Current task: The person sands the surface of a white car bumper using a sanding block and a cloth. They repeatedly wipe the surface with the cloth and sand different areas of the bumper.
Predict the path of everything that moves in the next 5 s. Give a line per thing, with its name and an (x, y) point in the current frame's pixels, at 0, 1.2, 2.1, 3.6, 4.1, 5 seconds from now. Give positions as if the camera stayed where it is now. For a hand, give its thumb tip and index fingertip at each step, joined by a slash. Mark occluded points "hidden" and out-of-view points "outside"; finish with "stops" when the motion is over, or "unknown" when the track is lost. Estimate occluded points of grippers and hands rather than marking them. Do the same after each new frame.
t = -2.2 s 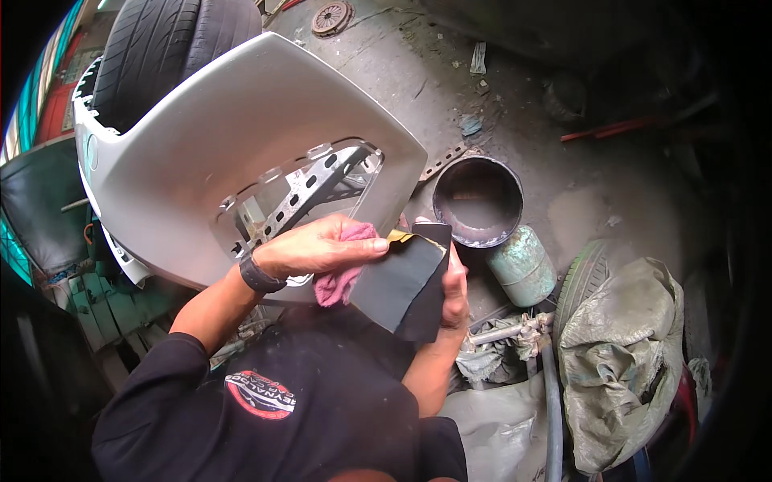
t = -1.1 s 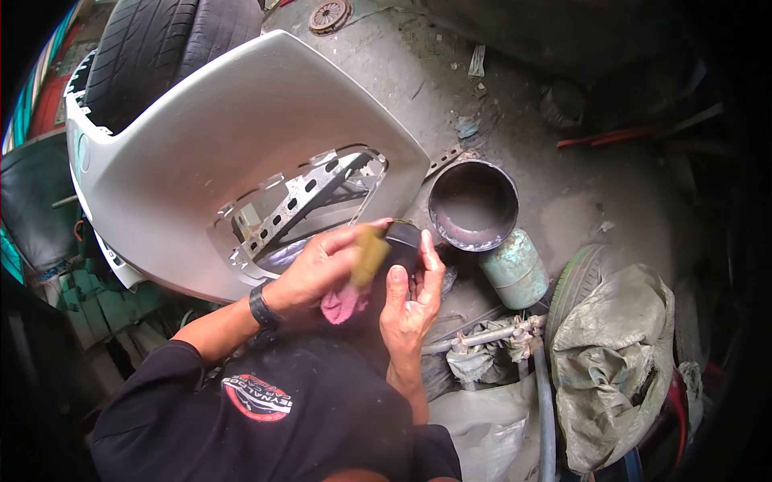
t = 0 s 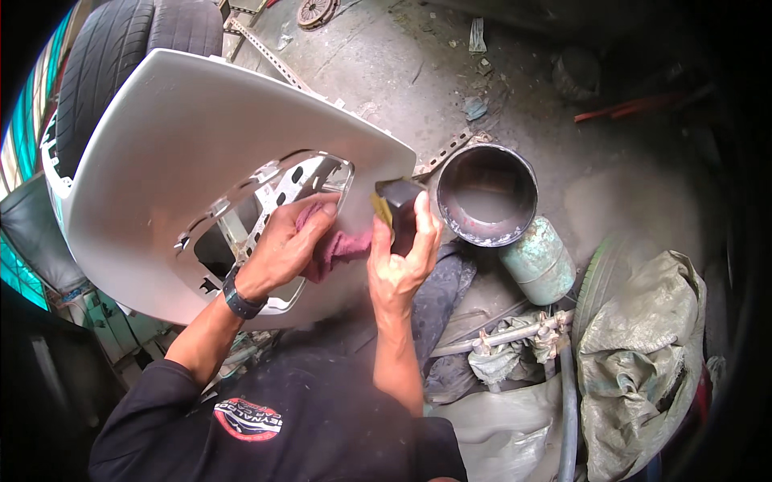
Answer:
black sanding block with sandpaper: (398, 210) (406, 201) (415, 208) (425, 190) stops
pink cloth: (330, 243) (326, 258) (327, 264) stops
left hand: (330, 204)/(339, 202) (329, 217)/(325, 245) (332, 223)/(325, 250) stops
right hand: (380, 218)/(423, 191) (389, 211)/(435, 184) (404, 204)/(452, 183) stops

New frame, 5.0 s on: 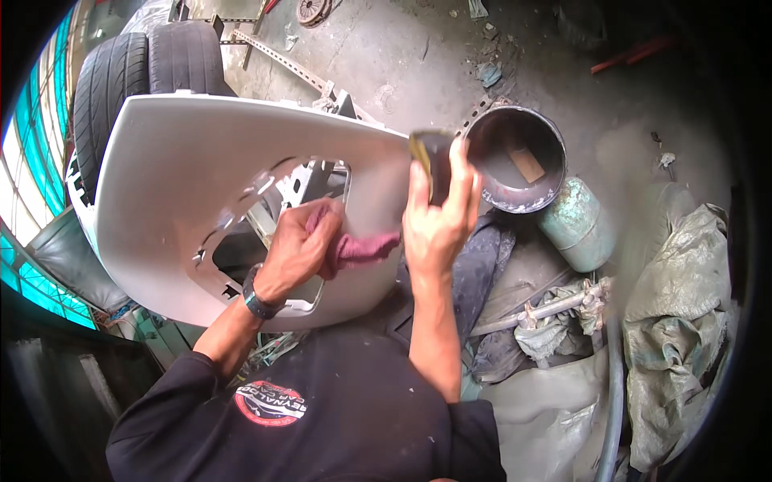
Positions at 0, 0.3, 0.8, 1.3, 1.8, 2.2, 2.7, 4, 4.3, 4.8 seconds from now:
black sanding block with sandpaper: (433, 161) (425, 178) (426, 161) (434, 160) (406, 193) (421, 152) (501, 150) (414, 155) (405, 160) (408, 161)
pink cloth: (345, 245) (345, 248) (344, 244) (348, 248) (345, 251) (345, 245) (345, 248) (353, 223) stops
left hand: (341, 205)/(338, 235) (340, 203)/(338, 233) (340, 205)/(338, 236) (340, 209)/(337, 238) (340, 207)/(336, 234) (336, 205)/(333, 232) (328, 210)/(326, 234) (345, 185)/(351, 204) stops
right hand: (413, 175)/(455, 146) (405, 182)/(446, 151) (411, 177)/(451, 147) (410, 175)/(453, 148) (399, 196)/(438, 164) (408, 176)/(447, 144) (496, 147)/(520, 146) (401, 157)/(436, 132) (394, 163)/(430, 139) (399, 157)/(435, 136)

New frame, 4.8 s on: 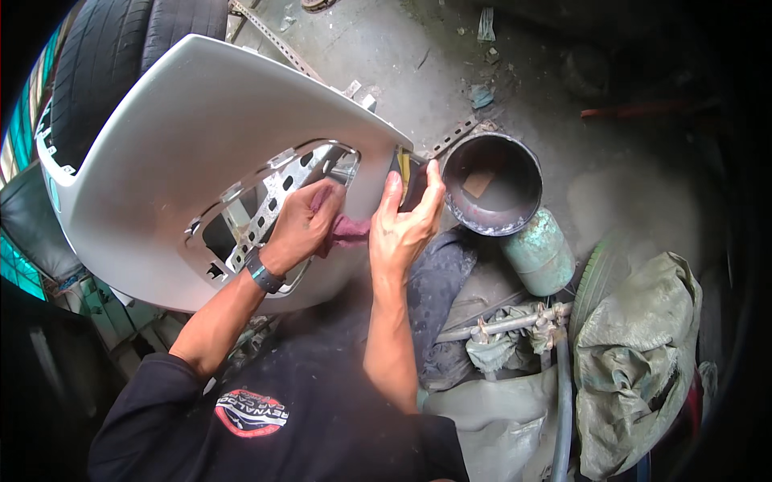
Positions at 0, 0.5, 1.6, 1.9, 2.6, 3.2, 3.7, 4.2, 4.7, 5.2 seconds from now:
black sanding block with sandpaper: (410, 176) (417, 171) (416, 168) (417, 167) (434, 150) (427, 156) (436, 156) (445, 159) (425, 162) (414, 166)
pink cloth: (340, 228) (344, 229) (344, 228) (346, 227) (351, 223) (348, 223) (359, 224) (362, 224) (347, 224) (342, 221)
left hand: (342, 188)/(341, 208) (345, 190)/(346, 208) (348, 187)/(347, 209) (348, 185)/(348, 203) (350, 183)/(347, 205) (351, 184)/(352, 204) (351, 193)/(352, 199) (357, 188)/(356, 198) (348, 185)/(347, 204) (345, 181)/(345, 198)
right hand: (402, 170)/(441, 157) (410, 166)/(448, 155) (412, 162)/(446, 155) (408, 163)/(445, 156) (421, 152)/(454, 147) (419, 155)/(452, 152) (422, 154)/(452, 153) (422, 156)/(456, 153) (413, 161)/(449, 157) (408, 161)/(445, 157)

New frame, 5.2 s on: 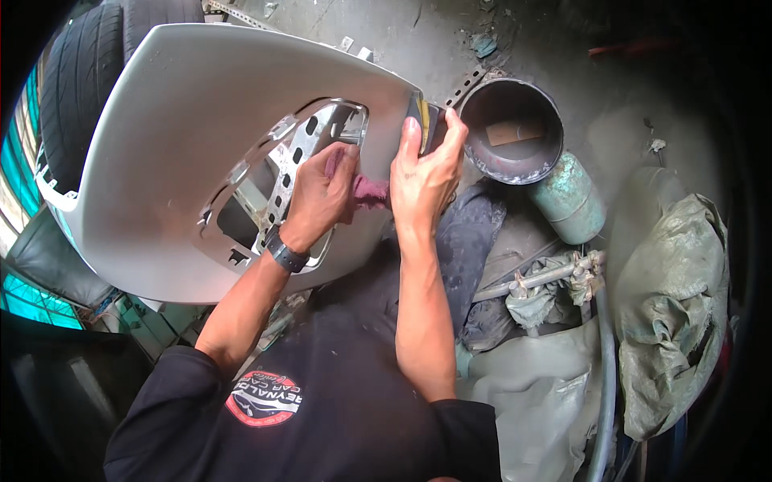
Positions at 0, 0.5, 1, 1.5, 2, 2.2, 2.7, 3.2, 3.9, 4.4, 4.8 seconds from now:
black sanding block with sandpaper: (426, 123) (451, 158) (452, 140) (426, 123) (429, 113) (421, 125) (423, 130) (420, 133) (428, 122) (422, 125) (438, 110)
left hand: (355, 149)/(359, 167) (350, 155)/(355, 173) (340, 155)/(344, 179) (344, 156)/(348, 179) (350, 155)/(354, 176) stops
right hand: (418, 118)/(456, 109) (458, 166)/(435, 114) (453, 153)/(464, 115) (406, 132)/(448, 104) (416, 123)/(455, 99) (413, 128)/(449, 103) (411, 131)/(448, 107) (414, 126)/(450, 102) (418, 121)/(454, 98) (414, 125)/(450, 100) (423, 114)/(458, 95)

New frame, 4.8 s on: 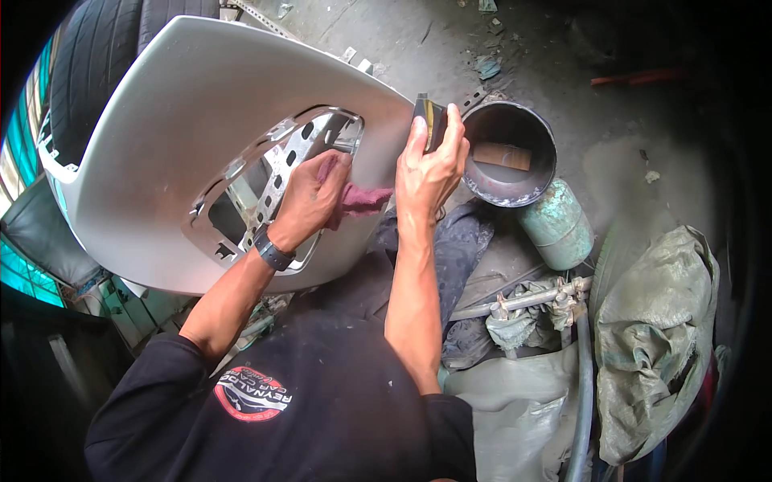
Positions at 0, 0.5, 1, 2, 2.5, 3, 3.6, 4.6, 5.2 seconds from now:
black sanding block with sandpaper: (431, 122) (417, 127) (397, 145) (416, 127) (488, 119) (468, 127) (439, 141) (437, 128) (428, 140)
pink cloth: (355, 198) (350, 198) (339, 199) (348, 199) (343, 202) (336, 224) (340, 212) (353, 201) (367, 198)
left hand: (347, 159)/(349, 180) (345, 157)/(347, 177) (341, 157)/(344, 175) (340, 158)/(342, 178) (333, 164)/(334, 181) (310, 191)/(306, 206) (327, 170)/(326, 191) (351, 161)/(351, 183) (358, 164)/(356, 181)
right hand: (415, 125)/(451, 108) (405, 130)/(444, 109) (389, 144)/(430, 120) (399, 136)/(438, 110) (477, 114)/(502, 110) (504, 146)/(520, 151) (423, 141)/(462, 121) (425, 130)/(461, 110) (414, 139)/(447, 123)

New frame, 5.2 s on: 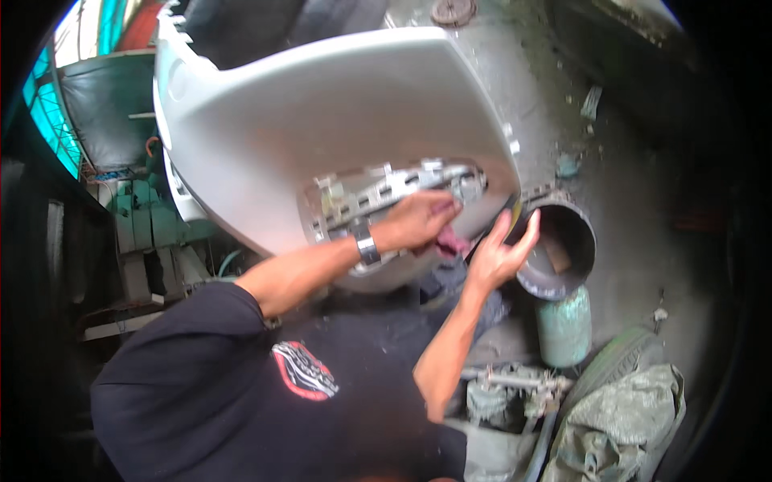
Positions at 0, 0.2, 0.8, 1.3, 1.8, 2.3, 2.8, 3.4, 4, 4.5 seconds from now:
black sanding block with sandpaper: (516, 218) (525, 219) (532, 212) (525, 206) (511, 226) (513, 227) (521, 215) (516, 219) (511, 216) (514, 207)
pink cloth: (450, 240) (453, 241) (457, 240) (451, 236) (444, 241) (452, 243) (440, 238) (434, 238) stops

